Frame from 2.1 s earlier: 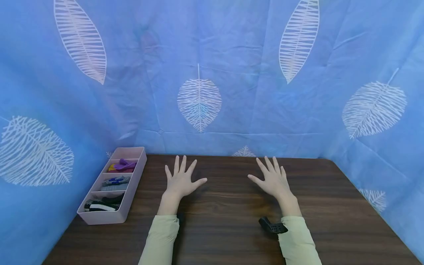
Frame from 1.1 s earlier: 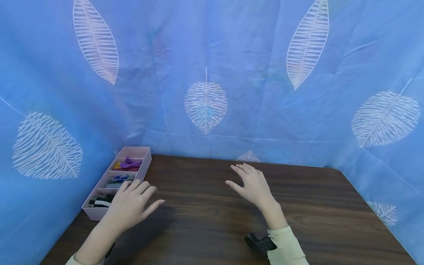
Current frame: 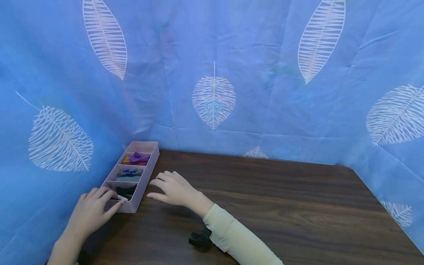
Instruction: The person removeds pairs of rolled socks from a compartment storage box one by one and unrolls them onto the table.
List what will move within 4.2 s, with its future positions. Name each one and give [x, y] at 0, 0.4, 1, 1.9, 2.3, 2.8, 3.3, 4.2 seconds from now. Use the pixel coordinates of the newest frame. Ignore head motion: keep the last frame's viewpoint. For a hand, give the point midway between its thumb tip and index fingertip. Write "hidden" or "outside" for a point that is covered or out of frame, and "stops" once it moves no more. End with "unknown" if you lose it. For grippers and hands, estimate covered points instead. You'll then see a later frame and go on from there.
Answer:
black and white striped sock: [123, 194] [123, 194] [123, 194] [122, 194] [120, 192] [117, 190] [114, 185] [158, 184]
right hand: [154, 190] [140, 188] [131, 196] [130, 197] [131, 193] [130, 189] [129, 181] [171, 178]

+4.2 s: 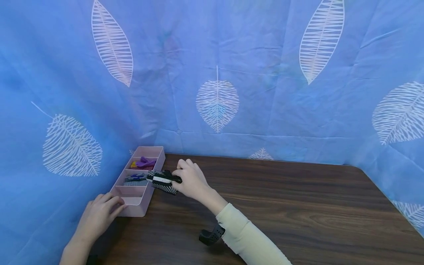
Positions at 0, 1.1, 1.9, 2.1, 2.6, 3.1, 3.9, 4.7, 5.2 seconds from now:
black and white striped sock: [164, 181] [220, 186] [241, 190] [242, 190] [243, 190] [243, 191] [242, 191] [246, 191] [245, 196]
left hand: [130, 207] [131, 207] [130, 207] [130, 206] [141, 200] [179, 181] [235, 179] [248, 187] [244, 189]
right hand: [177, 178] [232, 184] [253, 190] [256, 193] [258, 183] [255, 187] [254, 188] [257, 189] [259, 204]

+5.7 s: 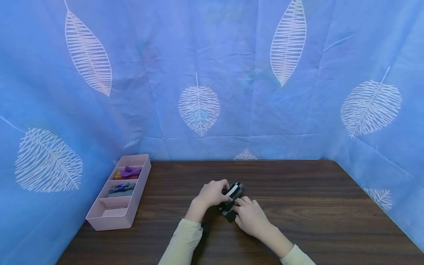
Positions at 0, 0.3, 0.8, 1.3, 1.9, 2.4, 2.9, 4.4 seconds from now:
left hand: [235, 195] [234, 194] [235, 193] [235, 189] [235, 187] [234, 187] [233, 180] [233, 170]
right hand: [241, 213] [240, 215] [237, 218] [237, 219] [238, 219] [236, 222] stops

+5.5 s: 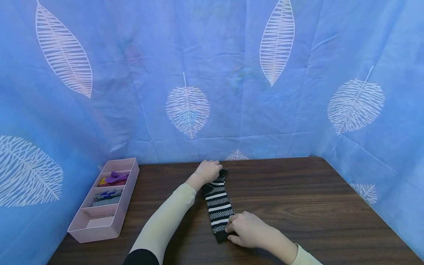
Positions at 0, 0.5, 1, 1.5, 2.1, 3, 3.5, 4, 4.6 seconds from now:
black and white striped sock: [217, 203] [217, 203] [216, 204] [216, 201] [217, 200] [222, 211] [236, 218] [242, 217] [245, 215]
left hand: [225, 171] [221, 167] [224, 176] [214, 178] [198, 189] [202, 229] [220, 261] outside [251, 264]
right hand: [233, 237] [236, 241] [236, 242] [241, 236] [250, 214] [247, 196] [246, 195] [242, 193] [243, 186]

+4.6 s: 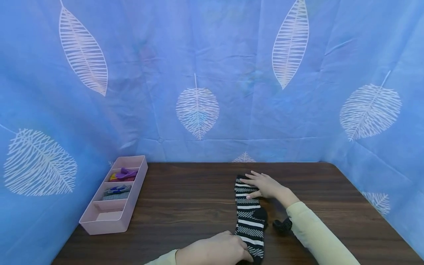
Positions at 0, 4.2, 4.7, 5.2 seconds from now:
black and white striped sock: [250, 216] [332, 207] [331, 206] [329, 207]
left hand: outside [363, 262] [361, 260] [363, 256]
right hand: [249, 188] [318, 177] [317, 174] [320, 164]

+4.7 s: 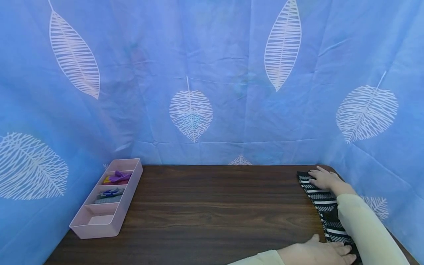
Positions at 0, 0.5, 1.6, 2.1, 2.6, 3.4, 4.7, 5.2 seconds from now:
black and white striped sock: [328, 210] [324, 212] [304, 209] [302, 210] [299, 212] stops
black and white striped sock: hidden [335, 206] [319, 207] [316, 208] [316, 208] [322, 213] stops
left hand: outside [358, 263] [324, 264] unknown
right hand: [314, 177] [316, 167] [295, 170] [291, 174] [290, 177] [279, 178] [198, 202] [175, 204]

